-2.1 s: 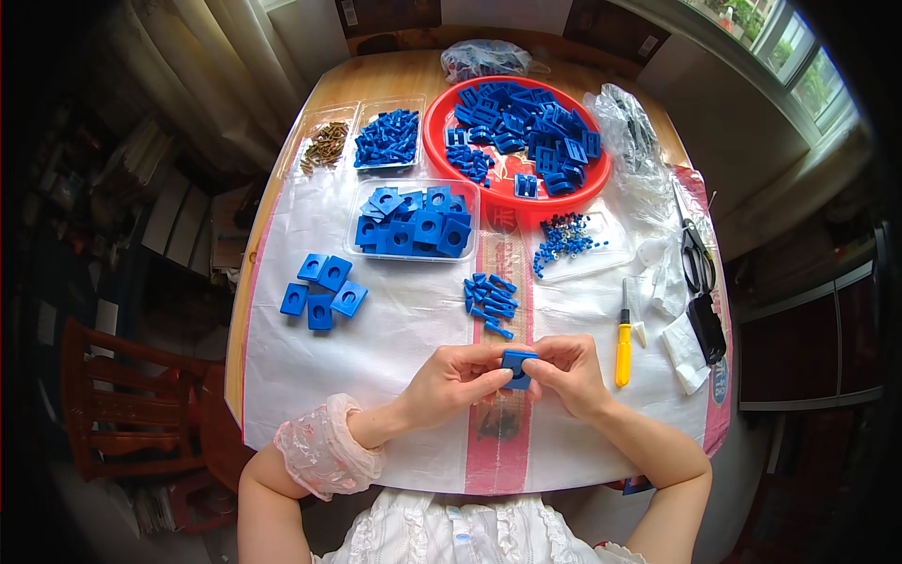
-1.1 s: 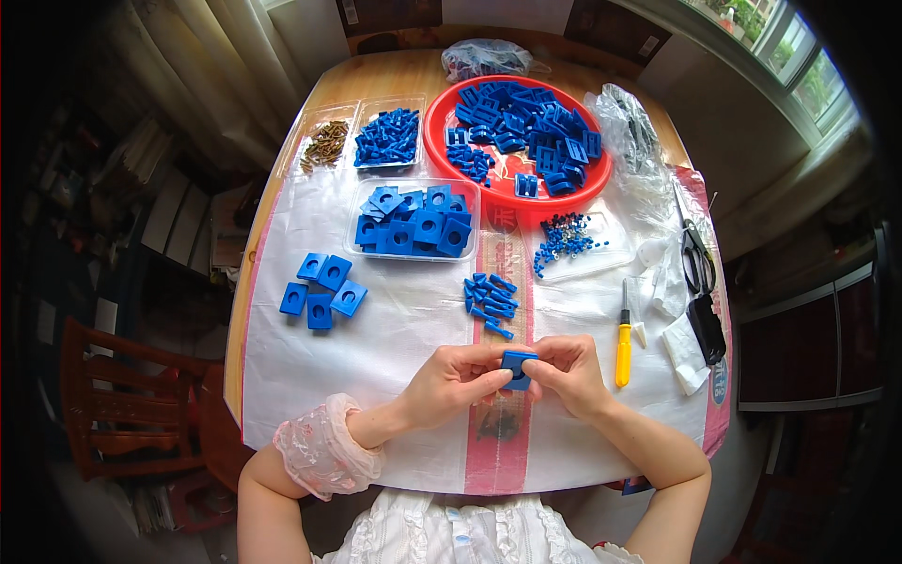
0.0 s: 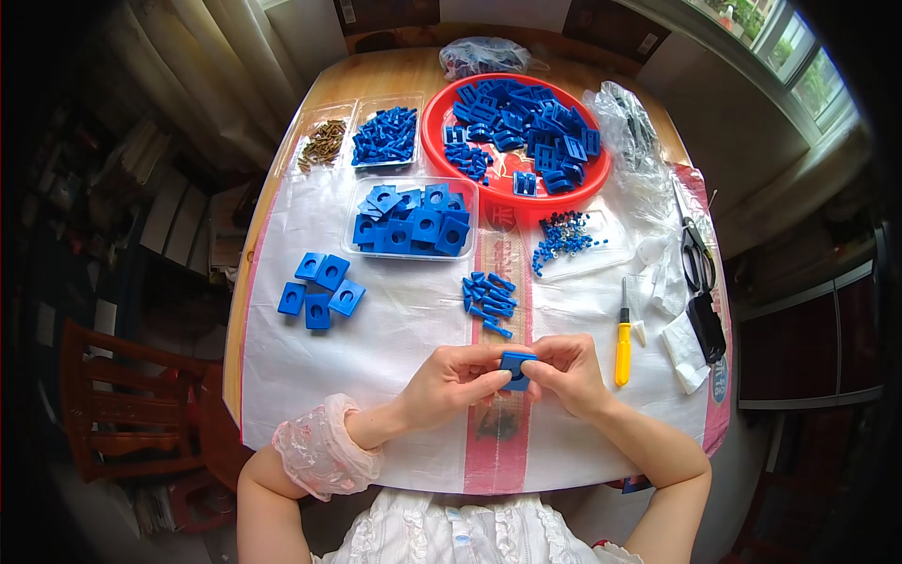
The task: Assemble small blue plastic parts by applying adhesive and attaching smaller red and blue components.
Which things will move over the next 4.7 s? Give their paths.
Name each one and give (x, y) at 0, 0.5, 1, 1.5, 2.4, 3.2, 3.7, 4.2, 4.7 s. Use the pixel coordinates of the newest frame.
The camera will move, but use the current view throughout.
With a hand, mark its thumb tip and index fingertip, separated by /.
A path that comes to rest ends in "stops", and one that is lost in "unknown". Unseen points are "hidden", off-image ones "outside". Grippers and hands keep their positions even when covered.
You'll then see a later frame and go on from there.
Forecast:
left hand: (506, 376)/(525, 352) (507, 382)/(526, 359) (505, 395)/(530, 368) (504, 395)/(529, 367) (504, 391)/(530, 365) (505, 390)/(528, 366) (506, 387)/(528, 361) (502, 380)/(522, 354) (505, 377)/(523, 350)
right hand: (523, 366)/(517, 366) (524, 371)/(520, 375) (527, 384)/(521, 382) (526, 385)/(520, 382) (525, 381)/(519, 381) (526, 380)/(518, 380) (525, 377)/(516, 375) stops

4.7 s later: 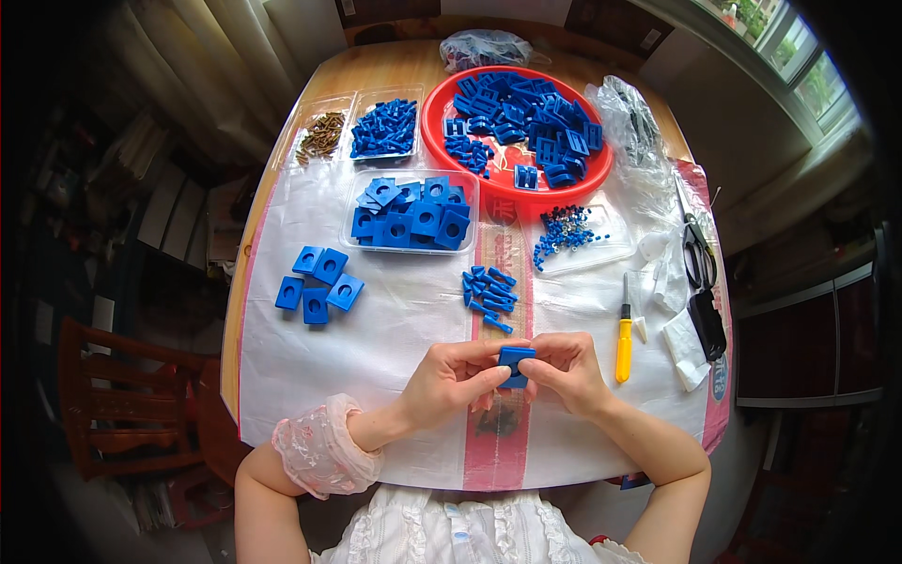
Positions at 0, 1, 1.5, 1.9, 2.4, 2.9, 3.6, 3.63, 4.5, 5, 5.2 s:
blue square plastic piece with round hole: (514, 367) (511, 368) (510, 371) (510, 371) (510, 371) (506, 365) (511, 362) (511, 362) (515, 357) (525, 347) (518, 348)
left hand: (506, 374)/(524, 346) (499, 363)/(519, 350) (502, 363)/(522, 350) (501, 364)/(520, 351) (500, 364)/(520, 351) (498, 358)/(515, 343) (500, 369)/(518, 340) (501, 371)/(519, 340) (501, 368)/(520, 329) (151, 425)/(176, 434) unknown

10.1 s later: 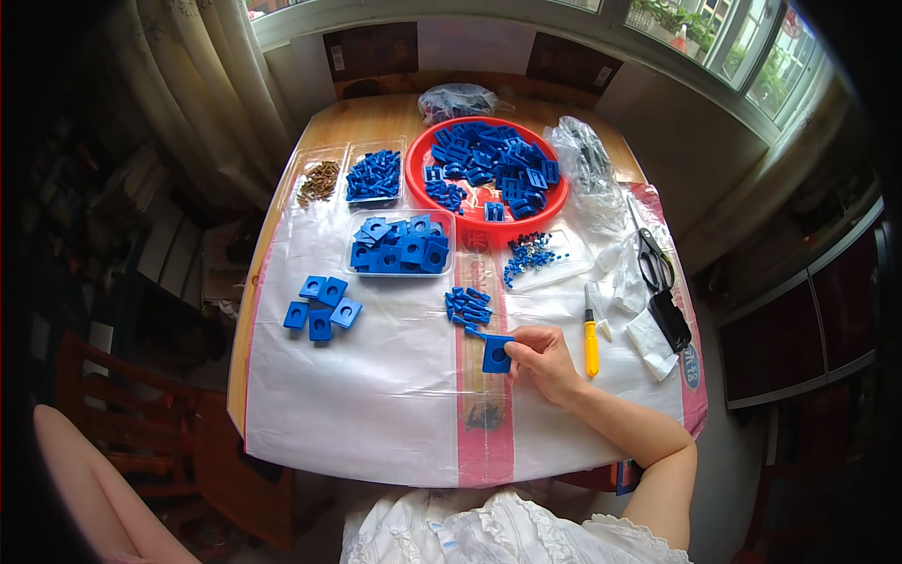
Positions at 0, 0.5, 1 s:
left hand: (355, 355)/(383, 374) (60, 440)/(83, 494) (396, 487)/(406, 492)

